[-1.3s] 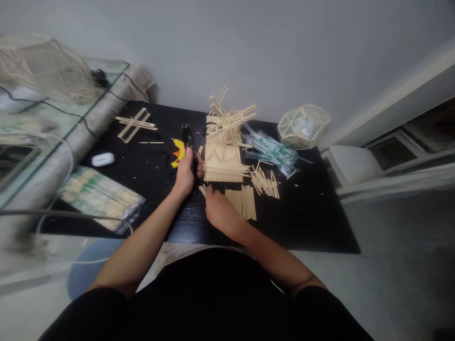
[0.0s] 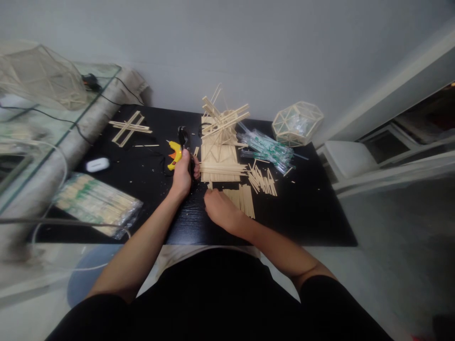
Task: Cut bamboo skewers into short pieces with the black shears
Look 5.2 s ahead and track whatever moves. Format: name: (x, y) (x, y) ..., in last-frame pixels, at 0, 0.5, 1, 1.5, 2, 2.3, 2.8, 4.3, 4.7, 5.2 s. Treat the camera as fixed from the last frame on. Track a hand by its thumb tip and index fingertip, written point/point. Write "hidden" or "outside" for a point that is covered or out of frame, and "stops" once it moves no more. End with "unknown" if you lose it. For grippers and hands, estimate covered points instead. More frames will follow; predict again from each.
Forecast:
black shears: (185, 147) (186, 147) (188, 147) (188, 147) (188, 147) (188, 147) (188, 147) (194, 149) stops
small bunch of cut bamboo pieces: (210, 188) (253, 189) (254, 202) (254, 202) (254, 203) (254, 203) (252, 204) hidden hidden hidden
left hand: (185, 147)/(196, 165) (186, 148)/(197, 165) (188, 149)/(198, 165) (188, 150)/(198, 166) (189, 150)/(197, 166) (190, 150)/(198, 165) (190, 149)/(198, 165) (195, 153)/(201, 168) stops
right hand: (210, 202)/(207, 202) (251, 198)/(249, 198) (256, 203)/(252, 203) (253, 200)/(254, 194) (254, 201)/(255, 195) (254, 201)/(255, 201) (250, 199)/(255, 205) (252, 191)/(256, 200) (249, 197)/(253, 202) (250, 199)/(250, 200)

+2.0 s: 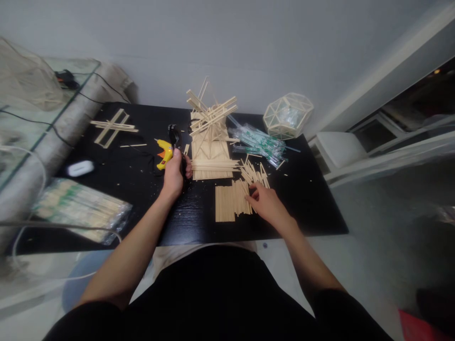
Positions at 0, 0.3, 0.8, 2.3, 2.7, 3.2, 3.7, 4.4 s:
black shears: (176, 145) (176, 145) (176, 145) (182, 147) (185, 149) stops
left hand: (177, 148)/(187, 164) (177, 148)/(187, 164) (177, 147)/(187, 164) (183, 151)/(191, 166) stops
right hand: (247, 196)/(248, 190) (247, 196)/(249, 196) (243, 195)/(248, 200) (245, 187)/(249, 195) (243, 193)/(247, 198) (244, 194)/(244, 196) (242, 195)/(240, 195) (244, 192)/(241, 191)

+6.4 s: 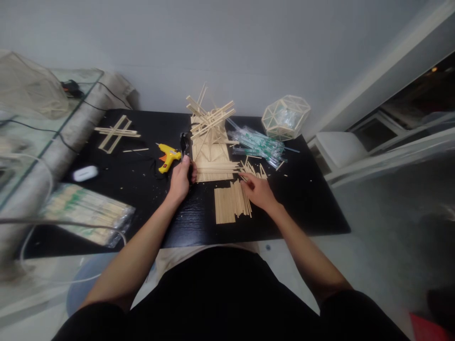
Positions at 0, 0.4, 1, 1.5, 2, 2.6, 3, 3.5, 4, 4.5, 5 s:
right hand: (243, 183)/(238, 176) (244, 183)/(237, 180) (244, 184)/(236, 182) (244, 186)/(234, 183) (244, 186)/(234, 185) (243, 186)/(231, 184) (243, 186)/(230, 185) (240, 190)/(236, 183) (246, 228)/(236, 184) (248, 218)/(237, 179) (250, 216)/(241, 179)

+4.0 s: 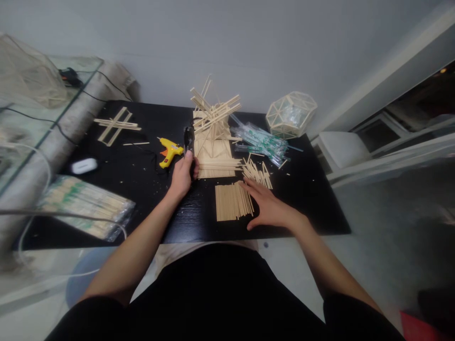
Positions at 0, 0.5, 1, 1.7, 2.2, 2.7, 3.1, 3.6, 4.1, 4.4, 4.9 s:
right hand: (247, 226)/(238, 182) (249, 216)/(239, 177) (251, 214)/(243, 176) (250, 214)/(241, 177) (249, 214)/(240, 178) (249, 216)/(238, 179) (246, 218)/(235, 179) (244, 220)/(234, 180) (242, 223)/(231, 182) (242, 222)/(229, 182) (239, 224)/(227, 184)

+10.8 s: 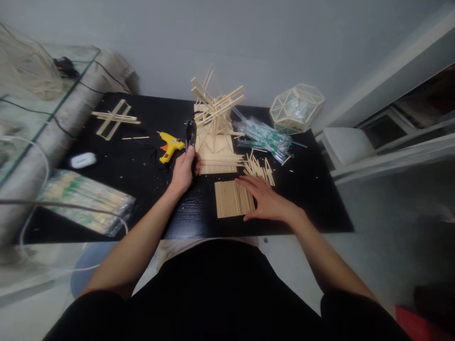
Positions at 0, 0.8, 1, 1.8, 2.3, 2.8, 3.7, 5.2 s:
right hand: (244, 218)/(233, 179) (249, 215)/(239, 181) (251, 216)/(240, 180) (253, 211)/(243, 176) (252, 213)/(243, 177) (249, 214)/(241, 174) (245, 218)/(235, 177) (250, 214)/(244, 178)

